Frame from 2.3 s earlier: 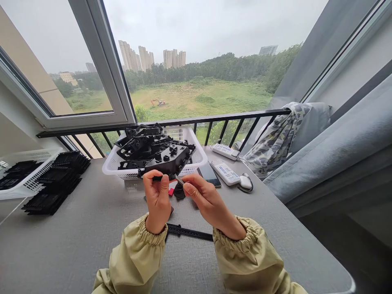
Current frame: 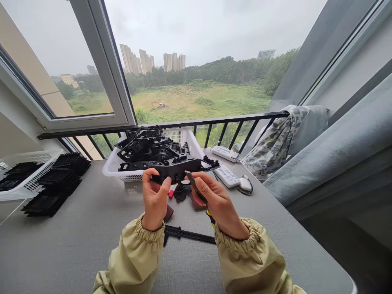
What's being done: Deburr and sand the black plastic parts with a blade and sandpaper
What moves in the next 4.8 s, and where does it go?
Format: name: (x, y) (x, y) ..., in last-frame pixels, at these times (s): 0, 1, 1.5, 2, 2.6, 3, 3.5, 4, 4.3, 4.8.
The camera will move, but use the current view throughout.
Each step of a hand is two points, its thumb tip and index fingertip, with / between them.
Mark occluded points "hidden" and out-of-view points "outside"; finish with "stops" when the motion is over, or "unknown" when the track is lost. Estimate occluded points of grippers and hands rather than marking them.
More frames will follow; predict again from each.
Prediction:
black molded plastic part: (179, 169) (178, 169) (178, 171) (173, 169) (171, 166) (171, 166) (170, 167) (174, 168) stops
metal file with yellow-black handle: (197, 189) (188, 181) (187, 182) (182, 191) (185, 188) (185, 188) (184, 188) (189, 183) (189, 182) (186, 184)
left hand: (169, 176)/(156, 175) (169, 174)/(156, 172) (167, 178)/(158, 173) (169, 183)/(164, 181) (173, 188)/(169, 185) (173, 188)/(168, 185) (174, 188)/(170, 185) (169, 179)/(160, 178) (171, 179)/(155, 177) (173, 183)/(154, 179)
right hand: (195, 177)/(186, 179) (191, 180)/(183, 181) (190, 182)/(183, 180) (182, 190)/(183, 191) (185, 188)/(186, 189) (188, 189)/(186, 190) (186, 190)/(185, 190) (191, 184)/(186, 177) (192, 182)/(185, 173) (187, 186)/(184, 183)

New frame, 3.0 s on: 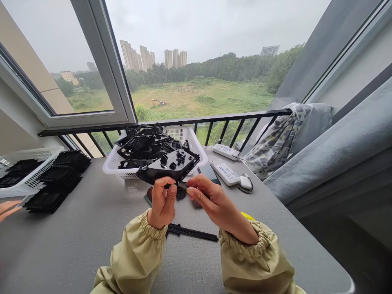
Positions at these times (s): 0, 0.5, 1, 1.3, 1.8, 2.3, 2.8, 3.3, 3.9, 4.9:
black molded plastic part: (171, 164) (170, 165) (174, 166) (174, 166) (172, 168) (170, 167) (170, 167) (167, 167) (160, 165) (152, 168)
metal file with yellow-black handle: (185, 186) (184, 186) (189, 181) (189, 179) (186, 182) (184, 186) (184, 186) (188, 180) (186, 177) (183, 182)
left hand: (173, 186)/(168, 183) (174, 186)/(170, 183) (169, 177)/(160, 175) (171, 177)/(155, 174) (172, 181)/(154, 177) (174, 186)/(160, 184) (173, 185)/(160, 183) (168, 176)/(149, 176) (159, 174)/(137, 162) (175, 179)/(136, 163)
right hand: (188, 187)/(186, 188) (186, 187)/(185, 188) (191, 182)/(186, 175) (192, 180)/(185, 171) (187, 184)/(184, 181) (186, 186)/(185, 188) (187, 187)/(186, 190) (191, 182)/(184, 174) (190, 179)/(184, 176) (185, 184)/(181, 181)

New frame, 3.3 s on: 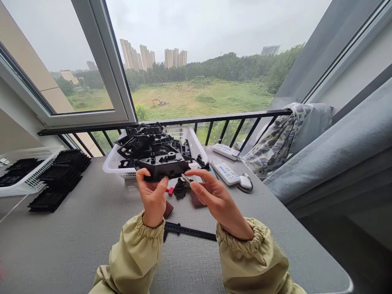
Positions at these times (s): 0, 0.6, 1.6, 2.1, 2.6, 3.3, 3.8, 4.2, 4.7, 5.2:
black molded plastic part: (167, 167) (160, 164) (152, 167) (155, 168) (154, 168) (158, 167) (159, 167) (161, 164) (160, 168) (154, 168)
left hand: (168, 176)/(149, 175) (159, 173)/(137, 161) (175, 178)/(136, 162) (175, 183)/(139, 167) (177, 182)/(144, 167) (173, 172)/(133, 156) (168, 173)/(134, 156) (163, 168)/(130, 161) (169, 169)/(166, 166) (170, 169)/(168, 168)
right hand: (191, 181)/(184, 174) (189, 178)/(184, 175) (184, 183)/(181, 181) (185, 182)/(182, 181) (184, 185)/(180, 183) (186, 181)/(180, 174) (182, 183)/(178, 174) (182, 183)/(178, 174) (180, 185)/(176, 176) (189, 182)/(183, 169)

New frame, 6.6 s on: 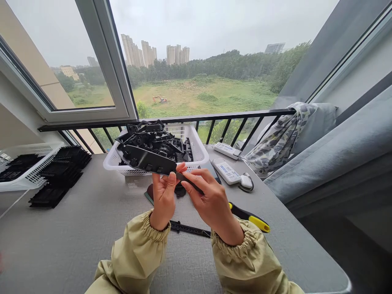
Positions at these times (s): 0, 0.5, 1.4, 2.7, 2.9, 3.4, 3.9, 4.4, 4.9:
black molded plastic part: (151, 161) (151, 161) (148, 167) (137, 189) (137, 187) (144, 173) (147, 169) stops
metal file with yellow-black handle: (194, 185) (195, 186) (199, 180) (197, 185) (196, 184) (191, 177) (187, 180) (198, 183) (196, 187)
left hand: (173, 173)/(165, 157) (173, 173)/(164, 156) (178, 170)/(173, 164) (175, 178)/(177, 163) (173, 178)/(175, 162) (172, 173)/(168, 158) (179, 175)/(172, 157) (173, 168)/(171, 160) (176, 169)/(174, 163)
right hand: (185, 180)/(179, 173) (186, 180)/(180, 172) (190, 176)/(185, 168) (187, 181)/(184, 180) (187, 181)/(184, 178) (190, 179)/(184, 171) (188, 181)/(181, 176) (187, 181)/(181, 173) (186, 184)/(177, 175)

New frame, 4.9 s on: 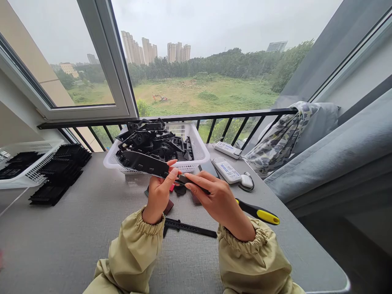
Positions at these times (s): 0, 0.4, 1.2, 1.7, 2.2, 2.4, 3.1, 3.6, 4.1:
black molded plastic part: (149, 164) (151, 163) (166, 166) (166, 166) (166, 165) (165, 165) (160, 162) (155, 165) (156, 164)
metal file with yellow-black handle: (198, 186) (197, 187) (203, 190) (201, 193) (199, 194) (204, 190) (201, 188) (208, 179) (205, 187)
left hand: (177, 168)/(176, 161) (176, 168)/(176, 161) (186, 171)/(190, 176) (188, 172)/(188, 185) (188, 171)/(186, 186) (187, 171)/(186, 184) (184, 170)/(185, 177) (177, 169)/(182, 162) (173, 171)/(179, 159)
right hand: (187, 183)/(179, 174) (188, 183)/(180, 175) (185, 186)/(179, 189) (187, 190)/(183, 195) (188, 188)/(183, 193) (189, 187)/(185, 191) (183, 184)/(185, 192) (192, 174)/(191, 182) (184, 187)/(178, 178)

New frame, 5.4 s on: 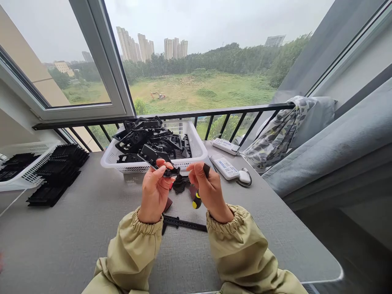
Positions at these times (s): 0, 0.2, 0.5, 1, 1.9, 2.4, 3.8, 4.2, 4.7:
black molded plastic part: (156, 159) (154, 159) (147, 156) (140, 153) (138, 154) (143, 155) (170, 155) (166, 155) (152, 145)
metal file with yellow-black handle: (205, 172) (198, 170) (189, 168) (190, 168) (191, 180) (197, 174) (185, 171) (186, 173) (183, 178)
left hand: (166, 166)/(163, 162) (162, 166)/(161, 161) (159, 166)/(159, 161) (164, 167)/(160, 160) (163, 165)/(165, 162) (173, 171)/(163, 160) (179, 170)/(175, 167) (160, 167)/(168, 164) (167, 174)/(172, 167)
right hand: (197, 163)/(186, 174) (190, 162)/(180, 171) (185, 165)/(174, 172) (192, 169)/(184, 169) (183, 178)/(180, 173) (189, 173)/(184, 169) (187, 172)/(178, 165) (190, 172)/(186, 174) (186, 175)/(181, 181)

